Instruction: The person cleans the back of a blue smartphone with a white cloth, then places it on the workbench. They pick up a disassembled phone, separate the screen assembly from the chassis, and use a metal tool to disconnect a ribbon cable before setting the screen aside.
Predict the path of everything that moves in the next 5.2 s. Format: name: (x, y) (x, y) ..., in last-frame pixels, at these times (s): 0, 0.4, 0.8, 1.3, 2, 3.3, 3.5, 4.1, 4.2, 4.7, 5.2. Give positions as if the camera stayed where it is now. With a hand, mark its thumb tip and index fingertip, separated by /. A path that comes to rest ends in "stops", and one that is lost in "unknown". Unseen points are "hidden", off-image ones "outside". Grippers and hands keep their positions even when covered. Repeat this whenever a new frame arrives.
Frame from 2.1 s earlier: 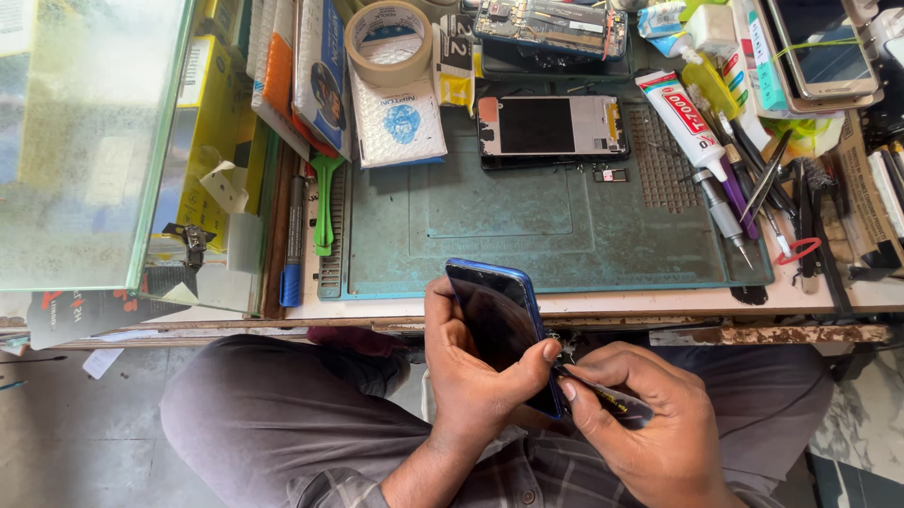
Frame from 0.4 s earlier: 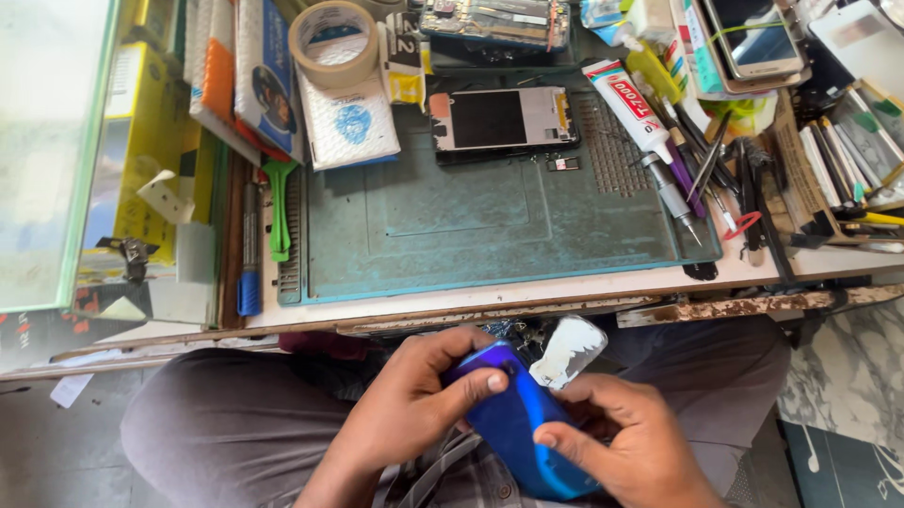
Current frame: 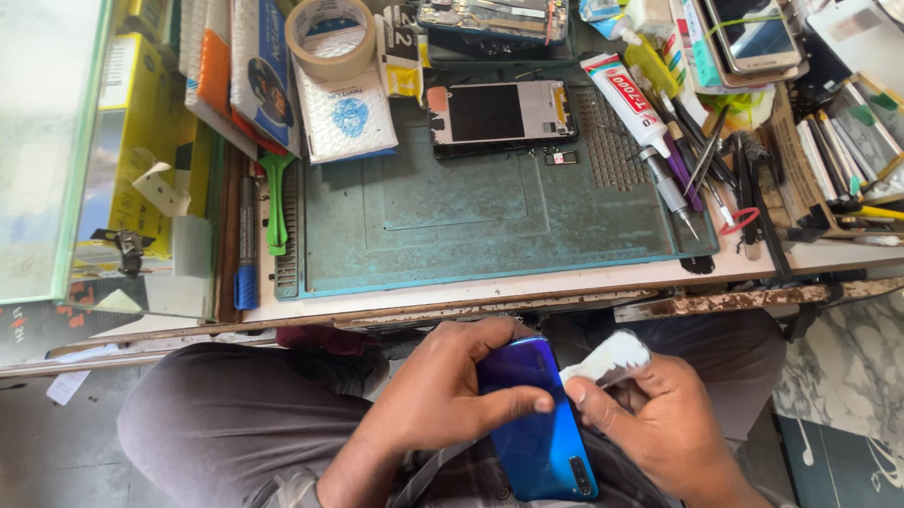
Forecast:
blue smartphone: (535, 421) (545, 419) (560, 426) (569, 436) (595, 451) (583, 412) (586, 412) (595, 420) (600, 420) (602, 424) (606, 428)
flat pry tool with chipped white coating: (609, 360) (617, 368) (628, 362) (642, 366) (654, 352) (661, 383) (662, 382) (640, 359) (652, 361) (667, 383) (644, 366)
left hand: (546, 410)/(532, 367) (572, 432)/(562, 343) (585, 441)/(579, 348) (594, 453)/(590, 369) (634, 465)/(603, 366) (607, 453)/(565, 373) (609, 450)/(566, 376) (614, 463)/(574, 384) (619, 462)/(584, 378) (615, 468)/(579, 393) (615, 469)/(584, 395)
right hand: (576, 391)/(573, 382) (582, 392)/(580, 384) (596, 386)/(590, 379) (610, 388)/(606, 372) (645, 386)/(641, 374) (621, 399)/(629, 389) (629, 403)/(627, 391) (623, 390)/(623, 370) (631, 391)/(629, 374) (640, 410)/(636, 391) (631, 398)/(629, 383)

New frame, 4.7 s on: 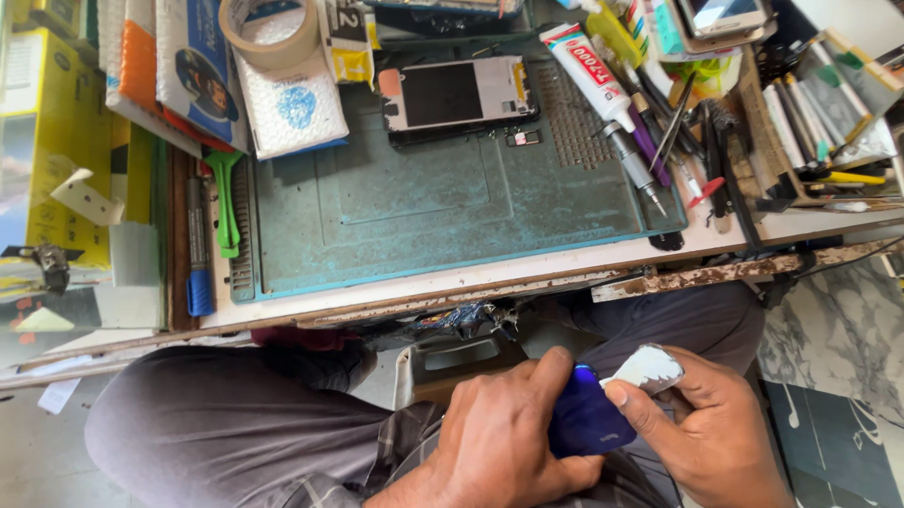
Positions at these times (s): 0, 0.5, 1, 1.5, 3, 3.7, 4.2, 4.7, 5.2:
blue smartphone: (579, 416) (584, 420) (579, 410) (582, 408) (590, 433) (595, 437) (595, 445) (548, 420) (458, 410)
flat pry tool with chipped white coating: (646, 370) (622, 354) (644, 359) (652, 381) (607, 360) (618, 371) (597, 376) (621, 349) (563, 453)
left hand: (593, 461)/(555, 386) (594, 461)/(561, 388) (593, 459)/(560, 369) (593, 450)/(563, 374) (599, 469)/(573, 388) (599, 488)/(565, 410) (598, 496)/(570, 408) (513, 437)/(493, 388) (465, 378)/(452, 341)
right hand: (619, 398)/(616, 379) (610, 387)/(608, 371) (627, 395)/(619, 378) (624, 392)/(616, 385) (603, 388)/(611, 374) (628, 398)/(632, 398) (615, 406)/(626, 406) (624, 385)/(613, 365) (534, 464)/(534, 449)

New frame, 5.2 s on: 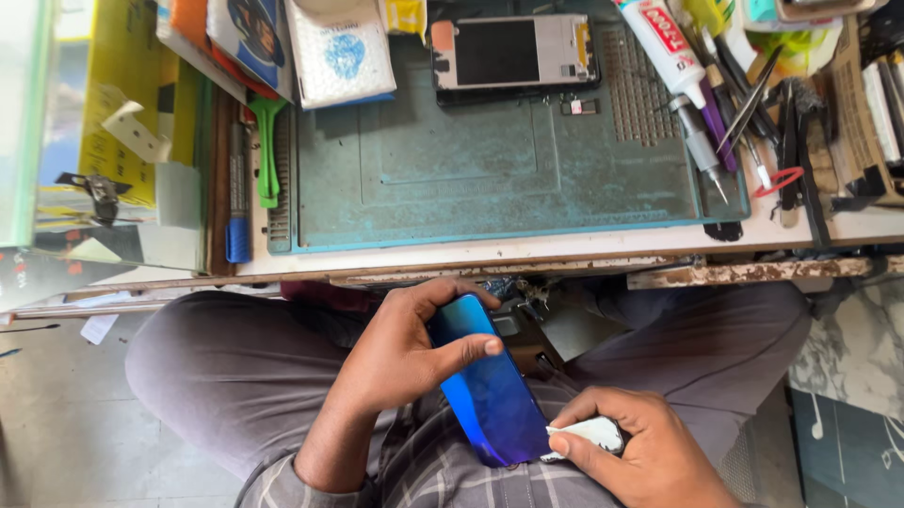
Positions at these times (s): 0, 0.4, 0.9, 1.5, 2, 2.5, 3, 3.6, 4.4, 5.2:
blue smartphone: (487, 381) (486, 387) (496, 391) (505, 393) (511, 395) (513, 392) (519, 395) (525, 401) stops
flat pry tool with chipped white coating: (588, 436) (590, 442) (579, 433) (574, 410) (565, 372) (559, 347) (583, 370) (588, 359) (577, 327) (596, 356)
left hand: (498, 349)/(487, 311) (495, 390)/(475, 326) (510, 403)/(482, 336) (518, 404)/(491, 325) (527, 407)/(497, 329) (527, 407)/(500, 329) (531, 410)/(507, 334) (552, 419)/(515, 344) (562, 425)/(528, 347) (565, 408)/(516, 348)
right hand: (556, 444)/(558, 429) (561, 453)/(567, 447) (556, 445)/(564, 443) (553, 424)/(557, 429) (544, 389)/(543, 390) (541, 366)/(538, 356) (566, 384)/(559, 385) (560, 371)/(558, 377) (555, 341)/(552, 339) (574, 366)/(572, 366)

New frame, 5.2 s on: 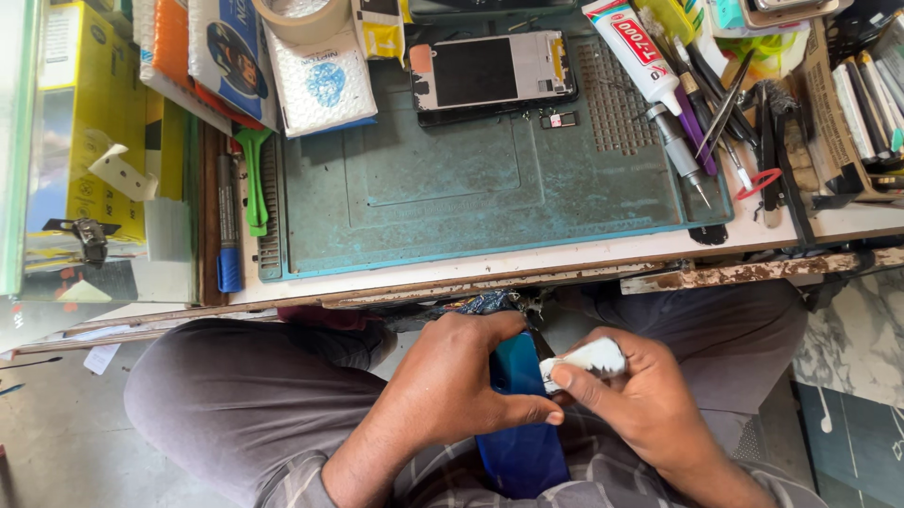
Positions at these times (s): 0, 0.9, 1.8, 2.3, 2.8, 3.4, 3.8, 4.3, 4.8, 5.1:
blue smartphone: (521, 415) (523, 415) (505, 403) (504, 402) (502, 403) (507, 408) (509, 408) (517, 414) stops
flat pry tool with chipped white coating: (586, 363) (584, 356) (577, 364) (578, 383) (584, 394) (583, 385) (578, 384) (577, 352) (577, 340) (585, 363)
left hand: (555, 418)/(505, 360) (558, 385)/(506, 364) (531, 412)/(487, 337) (523, 423)/(487, 330) (516, 424)/(486, 335) (522, 433)/(492, 350) (523, 433)/(487, 353) (555, 404)/(500, 362) (545, 382)/(497, 366) (554, 390)/(504, 361)
right hand: (565, 374)/(563, 374) (560, 355)/(559, 352) (558, 376)/(548, 363) (545, 397)/(548, 399) (553, 407)/(552, 408) (549, 400)/(549, 400) (544, 399)/(548, 400) (546, 357)/(546, 354) (553, 358)/(548, 357) (550, 369)/(560, 380)

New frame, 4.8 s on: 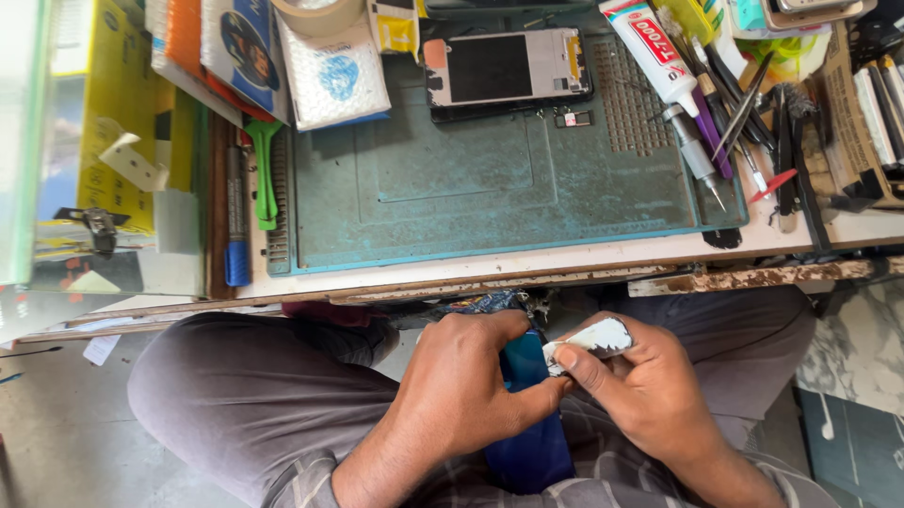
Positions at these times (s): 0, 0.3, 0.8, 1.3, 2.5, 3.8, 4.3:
blue smartphone: (528, 412) (532, 416) (533, 414) (532, 417) (535, 417) (542, 417) (554, 429)
flat pry tool with chipped white coating: (590, 340) (598, 364) (592, 350) (594, 346) (579, 311) (590, 311) (570, 326)
left hand: (559, 382)/(509, 365) (568, 390)/(517, 360) (567, 384)/(510, 368) (559, 370)/(517, 370) (569, 372)/(521, 352) (610, 388)/(541, 335) (598, 379)/(544, 356)
right hand: (566, 357)/(560, 357) (562, 369)/(572, 380) (557, 359)/(564, 366) (561, 352)/(559, 352) (590, 341)/(582, 324) (595, 347)/(590, 336) (581, 352)/(595, 348)

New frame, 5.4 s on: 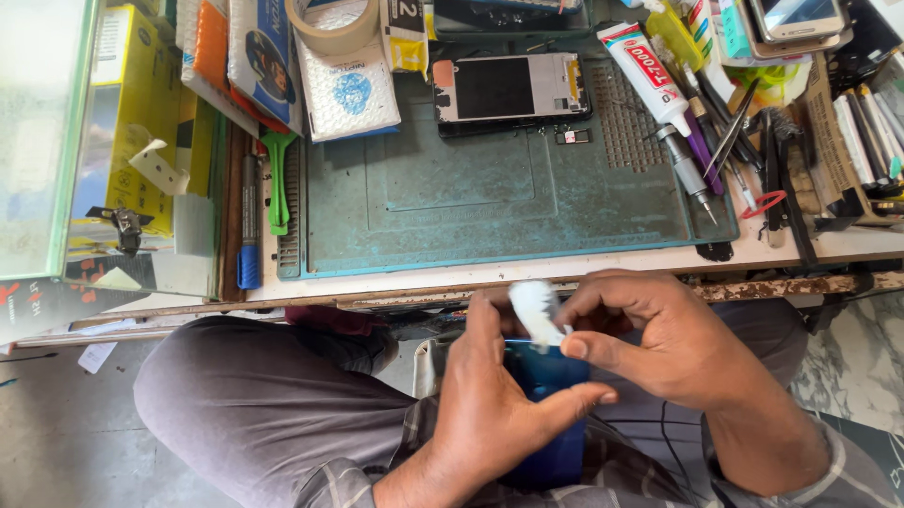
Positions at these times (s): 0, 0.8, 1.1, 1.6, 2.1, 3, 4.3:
blue smartphone: (545, 412) (565, 417) (567, 420) (557, 404) (518, 394) (542, 363) (570, 452)
flat pry tool with chipped white coating: (537, 312) (530, 339) (516, 332) (514, 315) (469, 300) (538, 288) (563, 387)
left hand: (609, 393)/(525, 301) (617, 413)/(565, 351) (618, 412)/(567, 349) (605, 404)/(546, 317) (568, 412)/(491, 309) (550, 414)/(507, 290) (565, 496)/(551, 384)
right hand: (574, 348)/(566, 333) (555, 358)/(565, 357) (545, 348)/(552, 348) (604, 320)/(572, 321) (556, 368)/(537, 322) (571, 332)/(556, 290) (580, 399)/(582, 399)

